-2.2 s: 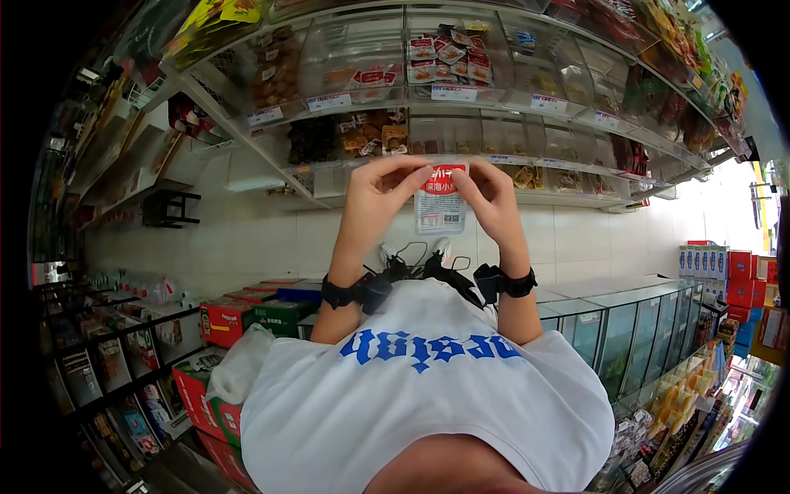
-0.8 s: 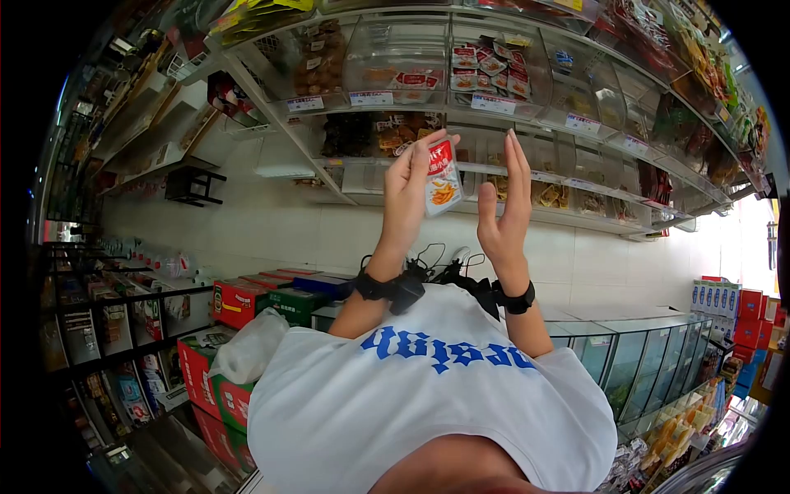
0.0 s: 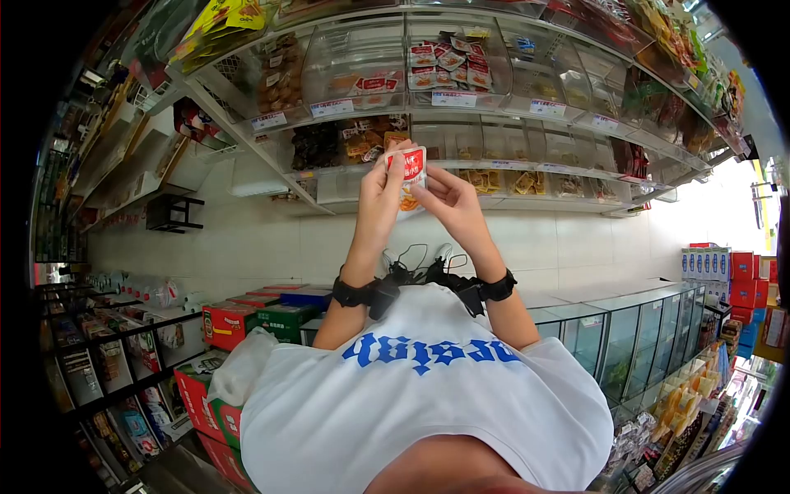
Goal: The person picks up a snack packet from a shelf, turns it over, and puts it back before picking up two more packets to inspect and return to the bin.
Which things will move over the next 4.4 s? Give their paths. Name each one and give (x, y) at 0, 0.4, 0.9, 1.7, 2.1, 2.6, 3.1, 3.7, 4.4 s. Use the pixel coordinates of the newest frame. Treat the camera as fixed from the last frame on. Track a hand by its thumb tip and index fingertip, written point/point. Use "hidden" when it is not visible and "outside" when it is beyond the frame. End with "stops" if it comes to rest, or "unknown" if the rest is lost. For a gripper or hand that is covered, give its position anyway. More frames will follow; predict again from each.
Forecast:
red and white snack packet: (410, 179) (384, 169) (423, 148) (387, 166) (421, 170) (395, 173) (445, 140) (369, 124) (356, 123)
left hand: (400, 158)/(412, 150) (375, 146)/(386, 129) (379, 148)/(393, 132) (382, 143)/(372, 132) (408, 150)/(390, 127) (381, 141)/(392, 125) (366, 139)/(377, 128) (375, 116)/(371, 113) (357, 95)/(366, 88)
right hand: (419, 189)/(420, 163) (415, 196)/(412, 170) (430, 180)/(435, 155) (404, 214)/(399, 195) (437, 185)/(436, 169) (412, 207)/(416, 160) (455, 168)/(453, 147) (391, 159)/(379, 142) (429, 76)/(442, 76)

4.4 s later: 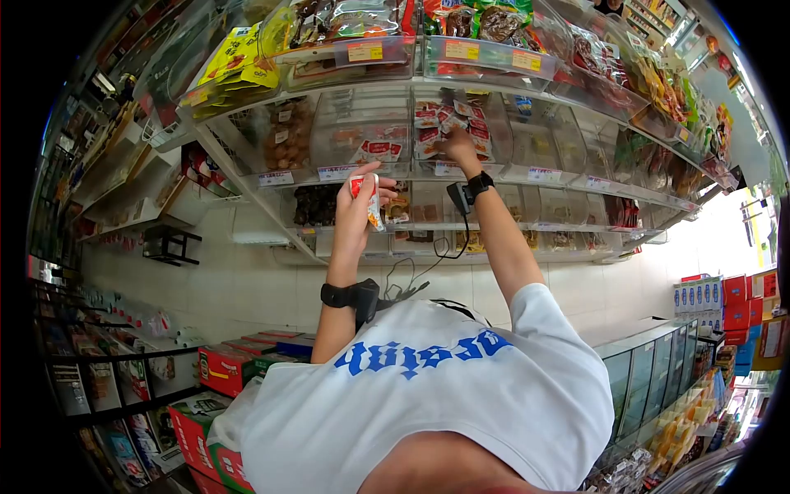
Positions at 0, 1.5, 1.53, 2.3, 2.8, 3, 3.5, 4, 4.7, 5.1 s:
red and white snack packet: (368, 201) (393, 260) (394, 261) (401, 266) (413, 271) (406, 268) (405, 265) (392, 262) (401, 272) (401, 278)
red and white snack packet: (447, 127) (429, 250) (431, 248) (435, 264) (445, 271) (439, 266) (415, 240) (435, 256) (433, 239) (399, 246)
left hand: (370, 174)/(378, 165) (419, 249)/(415, 239) (420, 250)/(416, 239) (428, 249)/(425, 254) (440, 261)/(436, 259) (433, 254)/(431, 253) (428, 247)/(422, 226) (420, 249)/(417, 237) (403, 234)/(414, 215) (387, 231)/(407, 218)
right hand: (433, 144)/(445, 143) (438, 243)/(433, 239) (438, 243)/(434, 240) (448, 239)/(430, 232) (458, 239)/(442, 238) (464, 239)/(442, 239) (438, 255)/(422, 234) (437, 250)/(441, 234) (440, 262)/(436, 230) (414, 278)/(418, 222)

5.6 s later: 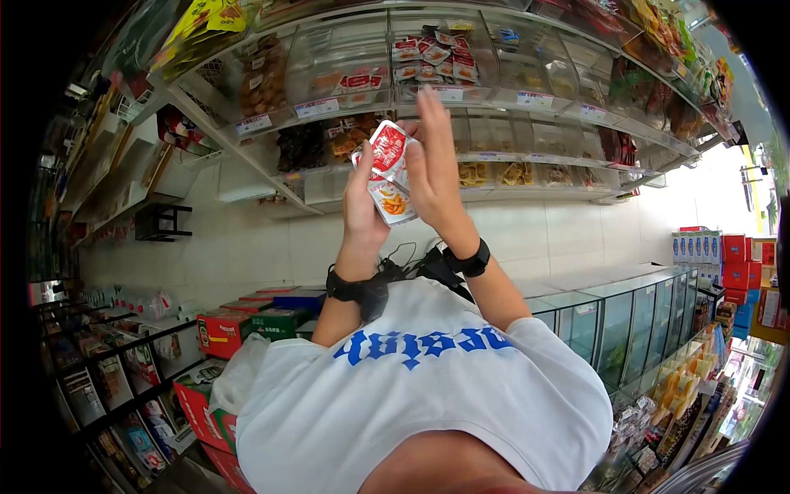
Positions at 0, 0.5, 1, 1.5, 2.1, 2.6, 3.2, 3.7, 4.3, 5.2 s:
red and white snack packet: (390, 199) (379, 190) (348, 170) (384, 162) (362, 164) (420, 191) (385, 162) (387, 193) (398, 155) hidden
red and white snack packet: (389, 156) (400, 153) (380, 160) (420, 155) (402, 158) (418, 159) (408, 154) (385, 161) (398, 132) (361, 78)
left hand: (360, 143)/(398, 129) (342, 136)/(382, 121) (348, 140)/(365, 124) (362, 142)/(335, 112) (423, 161)/(408, 121) (409, 162)/(391, 119) (398, 153)/(382, 121) (374, 147)/(370, 133) (390, 134)/(388, 126) (362, 78)/(359, 79)
right hand: (402, 145)/(422, 97) (412, 160)/(413, 129) (398, 181)/(409, 124) (422, 161)/(411, 148) (451, 154)/(395, 151) (428, 160)/(427, 140) (407, 163)/(423, 135) (399, 176)/(399, 167) (411, 129)/(429, 105) (425, 51)/(426, 48)

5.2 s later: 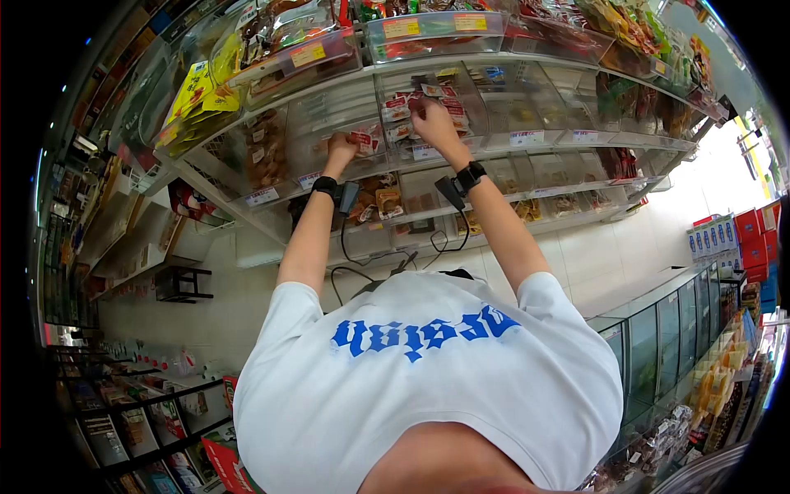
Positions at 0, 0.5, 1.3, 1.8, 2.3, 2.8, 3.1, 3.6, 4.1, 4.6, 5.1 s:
red and white snack packet: (417, 106) (441, 124) (382, 152) (403, 178) (395, 229) (406, 244) (407, 244) (426, 249) (420, 261) (419, 231) (427, 244)
left hand: (359, 142)/(356, 143) (362, 138)/(358, 139) (376, 135)/(394, 134) (390, 162)/(408, 165) (386, 207)/(397, 208) (410, 230)/(411, 227) (412, 230)/(412, 225) (415, 233)/(421, 242) (406, 229)/(421, 246) (432, 236)/(429, 216) (415, 236)/(417, 236)
right hand: (412, 110)/(413, 107) (431, 126)/(442, 132) (408, 200)/(401, 180) (417, 200)/(414, 206) (464, 189)/(468, 213) (463, 205)/(476, 225) (469, 201)/(471, 219) (440, 216)/(416, 219) (433, 223)/(399, 232) (428, 238)/(428, 195) (437, 236)/(431, 232)

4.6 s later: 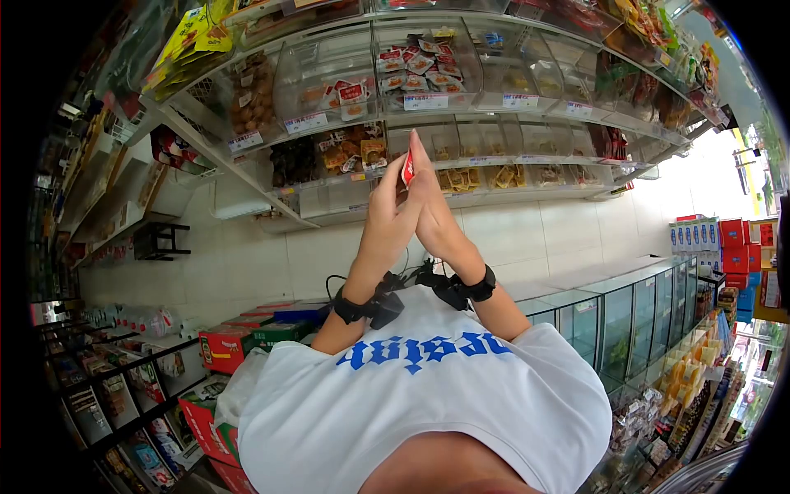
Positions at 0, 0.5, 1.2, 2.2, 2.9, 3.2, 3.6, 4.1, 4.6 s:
red and white snack packet: (407, 170) (415, 184) (404, 181) (394, 170) (380, 189) (382, 190) (390, 181) (410, 176) (431, 192)
left hand: (421, 175)/(418, 157) (403, 174)/(405, 175) (395, 166)/(397, 187) (383, 159)/(376, 141) (377, 162)/(397, 161) (378, 164)/(397, 158) (369, 158)/(391, 158) (402, 175)/(406, 186) (420, 193)/(413, 185)
right hand: (416, 177)/(419, 136) (426, 176)/(419, 173) (416, 182)/(416, 169) (403, 198)/(399, 165) (414, 201)/(417, 214) (413, 201)/(410, 216) (420, 194)/(412, 206) (422, 194)/(414, 201) (441, 176)/(433, 168)

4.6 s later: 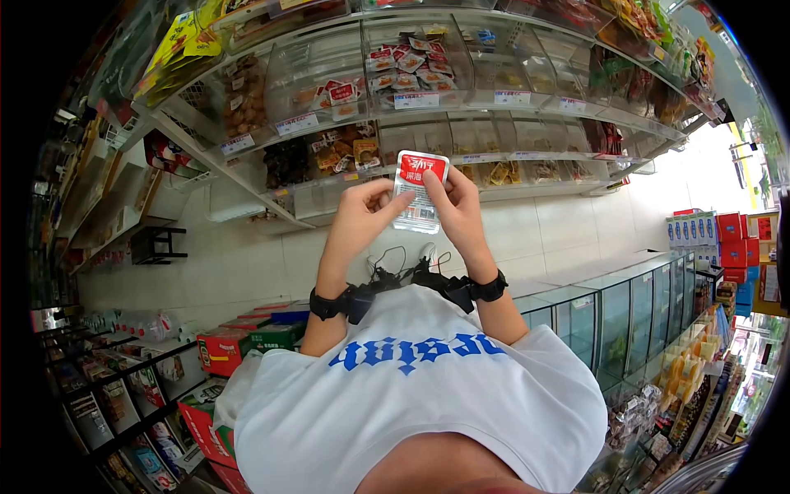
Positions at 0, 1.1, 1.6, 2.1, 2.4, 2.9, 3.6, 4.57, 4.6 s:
red and white snack packet: (420, 191) (406, 183) (372, 109) (323, 91) (334, 89) hidden hidden hidden hidden
left hand: (408, 194)/(402, 186) (400, 184)/(399, 192) (365, 128)/(355, 112) (336, 92)/(326, 85) (342, 91)/(336, 90) (361, 87)/(359, 84) (384, 127)/(389, 129) (345, 164)/(352, 167) (347, 164)/(353, 166)
right hand: (428, 175)/(421, 168) (429, 155)/(421, 158) (376, 118)/(382, 108) (402, 69)/(411, 73) (414, 78)/(435, 101) (420, 82)/(432, 90) (416, 77)/(436, 105) (420, 70)/(426, 69) (421, 69)/(425, 68)

